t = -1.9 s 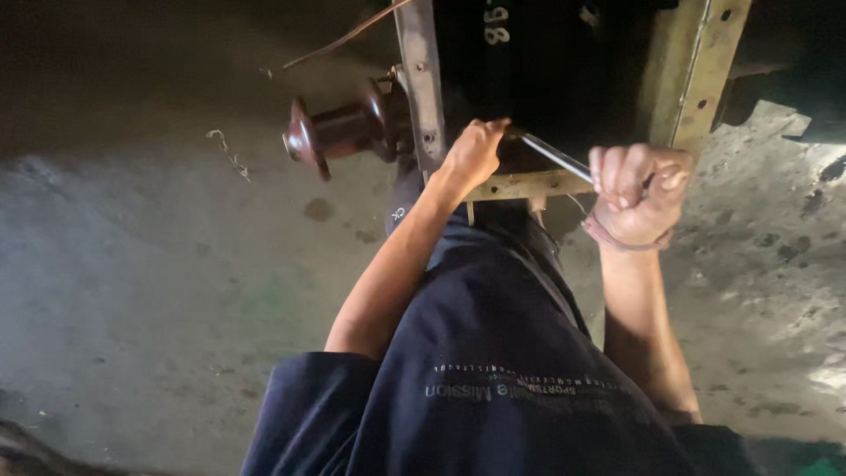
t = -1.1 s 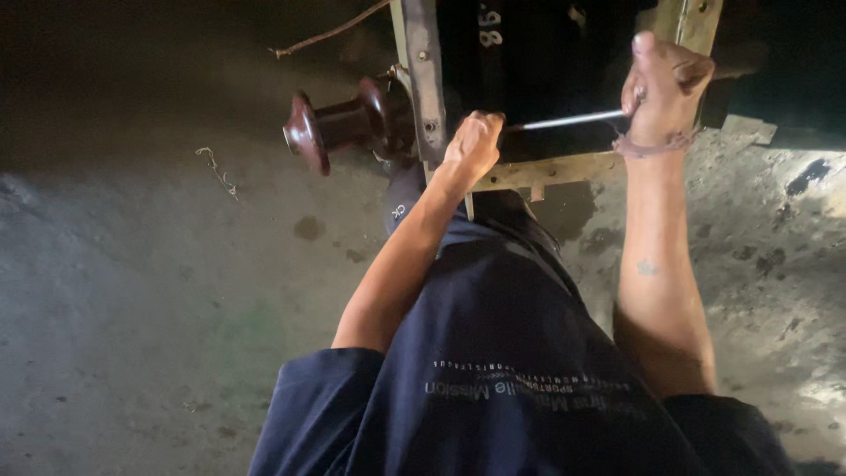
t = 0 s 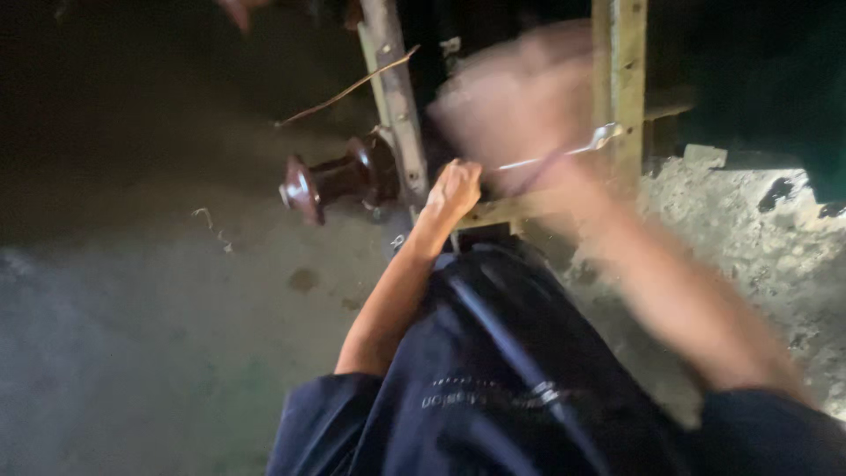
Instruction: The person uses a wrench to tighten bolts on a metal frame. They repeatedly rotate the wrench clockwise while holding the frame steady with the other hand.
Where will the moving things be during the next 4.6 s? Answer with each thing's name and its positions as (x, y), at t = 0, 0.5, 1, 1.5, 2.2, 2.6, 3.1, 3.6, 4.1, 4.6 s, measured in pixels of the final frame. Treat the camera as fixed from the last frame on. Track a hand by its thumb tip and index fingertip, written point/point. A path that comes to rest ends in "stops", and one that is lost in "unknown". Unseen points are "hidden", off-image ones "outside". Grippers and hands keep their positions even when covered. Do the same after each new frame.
silver ring wrench: (545, 157) (562, 167) (579, 153) (507, 184) (543, 180) (484, 180) (566, 167) (519, 184) (540, 187) (584, 159)
left hand: (481, 175)/(482, 169) (488, 193)/(494, 180) (496, 168)/(497, 164) (484, 182)/(489, 174) (486, 186)/(487, 182) (488, 191)/(486, 185) (494, 181)/(495, 176) (477, 183)/(495, 175) (481, 186)/(501, 176) (500, 176)/(502, 161)
right hand: (490, 128)/(497, 115) (614, 70)/(619, 64) (630, 101)/(658, 130) (494, 158)/(533, 180) (562, 162)/(604, 176) (468, 181)/(505, 196) (616, 132)/(630, 154) (525, 160)/(556, 180) (563, 155)/(573, 169) (648, 91)/(660, 122)

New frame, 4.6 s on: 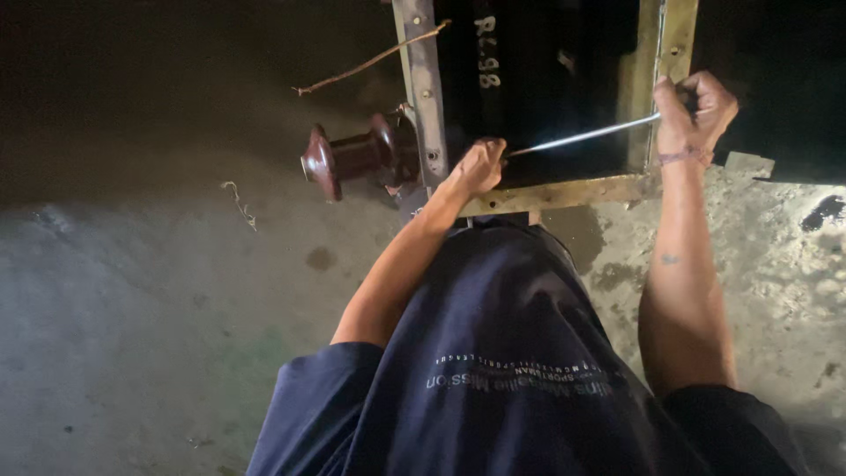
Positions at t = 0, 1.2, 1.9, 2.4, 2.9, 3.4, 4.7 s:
silver ring wrench: (592, 134) (593, 148) (510, 151) (540, 152) (598, 143) (500, 153) (596, 133)
left hand: (508, 151)/(511, 136) (499, 167)/(507, 162) (504, 166)/(509, 160) (499, 160)/(502, 153) (507, 159)/(515, 150) (501, 161)/(505, 154) (503, 152)/(512, 141)
right hand: (660, 60)/(670, 93) (646, 105)/(653, 118) (511, 139)/(530, 145) (557, 129)/(578, 141) (659, 101)/(670, 108) (490, 150)/(514, 155) (656, 88)/(668, 99)

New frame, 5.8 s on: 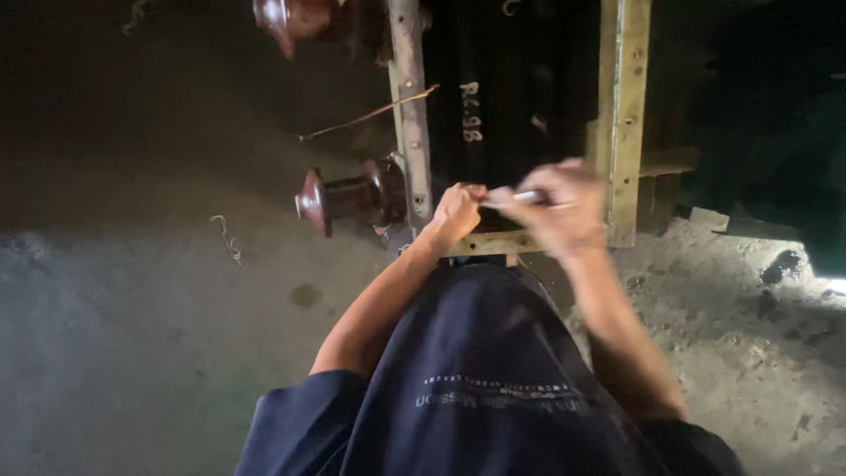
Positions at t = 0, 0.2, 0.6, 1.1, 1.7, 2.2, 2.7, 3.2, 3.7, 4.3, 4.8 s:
silver ring wrench: (504, 201) (454, 193) (571, 183) (484, 206) (470, 205) (561, 182) (557, 187) (480, 213) (567, 174) (567, 186) (461, 202)
left hand: (478, 203)/(487, 190) (473, 206)/(482, 199) (486, 197)/(492, 188) (481, 211)/(483, 205) (479, 212)/(481, 204) (481, 196)/(487, 190) (480, 202)/(493, 193) (482, 210)/(480, 208) (485, 197)/(492, 186) (483, 202)/(494, 192) (475, 198)/(480, 192)
right hand: (505, 193)/(527, 199) (433, 194)/(457, 194) (624, 149)/(635, 161) (474, 208)/(494, 210) (452, 213)/(474, 203) (603, 155)/(620, 173) (588, 149)/(595, 154) (462, 214)/(490, 218) (609, 143)/(619, 158) (616, 152)/(627, 160) (442, 206)/(463, 210)

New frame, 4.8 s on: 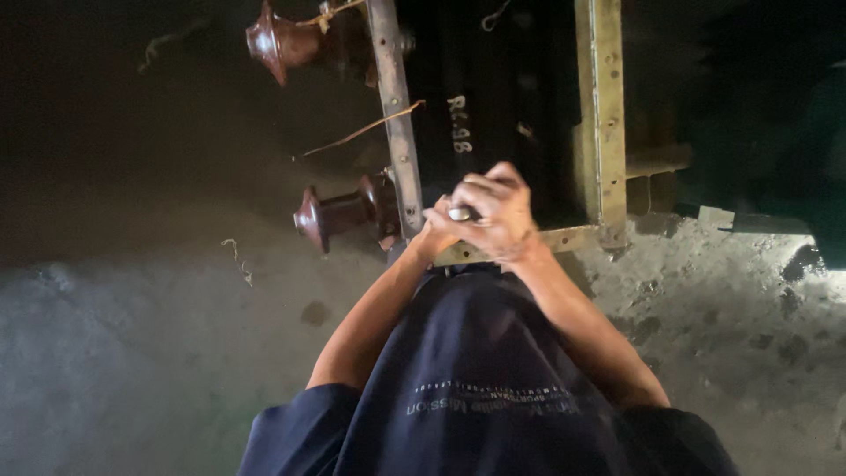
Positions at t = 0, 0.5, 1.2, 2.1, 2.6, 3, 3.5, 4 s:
silver ring wrench: (459, 214) (542, 195) (567, 187) (560, 193) (489, 219) (549, 196) (471, 230) (562, 186)
right hand: (434, 219)/(455, 222) (566, 167)/(588, 184) (629, 147)/(633, 164) (602, 158)/(620, 182) (461, 208)/(493, 218) (586, 158)/(588, 163) (443, 226)/(481, 232) (606, 147)/(615, 166)

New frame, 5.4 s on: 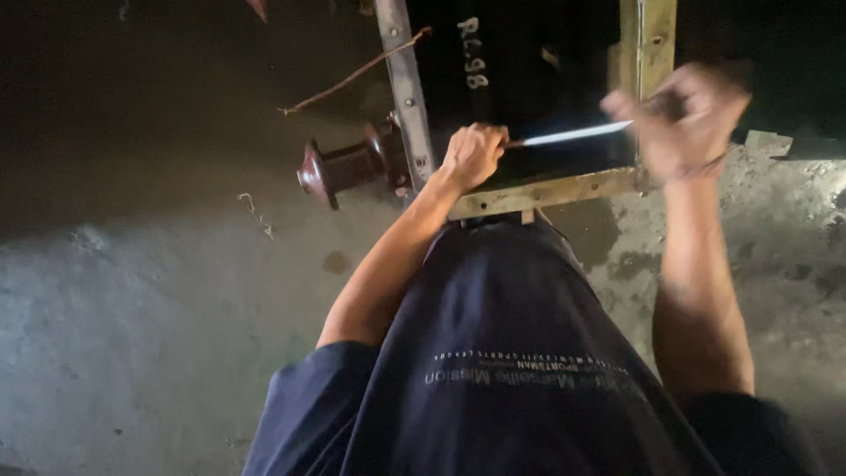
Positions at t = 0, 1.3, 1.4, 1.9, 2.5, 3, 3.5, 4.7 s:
silver ring wrench: (584, 132) (546, 148) (595, 130) (479, 180) (573, 131) (574, 131) (491, 179) (594, 117)
left hand: (502, 147)/(503, 142) (501, 157)/(509, 145) (497, 151)/(508, 140) (498, 168)/(489, 160) (496, 144)/(498, 140) (494, 153)/(505, 150) (496, 164)/(491, 156) (498, 140)/(505, 133)
right hand: (621, 86)/(649, 111) (567, 114)/(576, 109) (646, 74)/(649, 80) (443, 179)/(486, 180) (608, 95)/(626, 118) (602, 97)/(609, 103) (469, 174)/(505, 176) (675, 69)/(674, 84)

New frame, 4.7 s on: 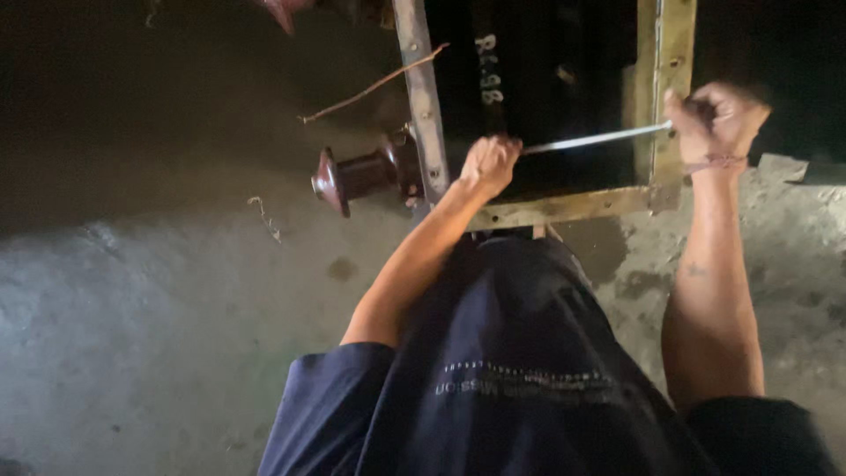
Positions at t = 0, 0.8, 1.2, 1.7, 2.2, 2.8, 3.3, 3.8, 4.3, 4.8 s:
silver ring wrench: (605, 136) (591, 154) (541, 169) (608, 146) (503, 184) (629, 162) (636, 181) (539, 180) (581, 148) (602, 177)
left hand: (510, 155)/(517, 148) (503, 172)/(512, 168) (514, 166)/(514, 162) (513, 161)/(520, 155) (504, 176)/(507, 170) (508, 171)/(508, 137) (513, 176)/(495, 150) (511, 168)/(513, 154) (504, 169)/(507, 162) (515, 165)/(520, 158)
right hand: (687, 93)/(686, 108) (619, 120)/(629, 134) (557, 148)/(586, 158) (680, 91)/(686, 112) (498, 176)/(527, 180) (680, 153)/(713, 173) (676, 183)/(706, 208) (557, 173)/(584, 199) (610, 115)/(618, 124) (644, 150)/(670, 176)

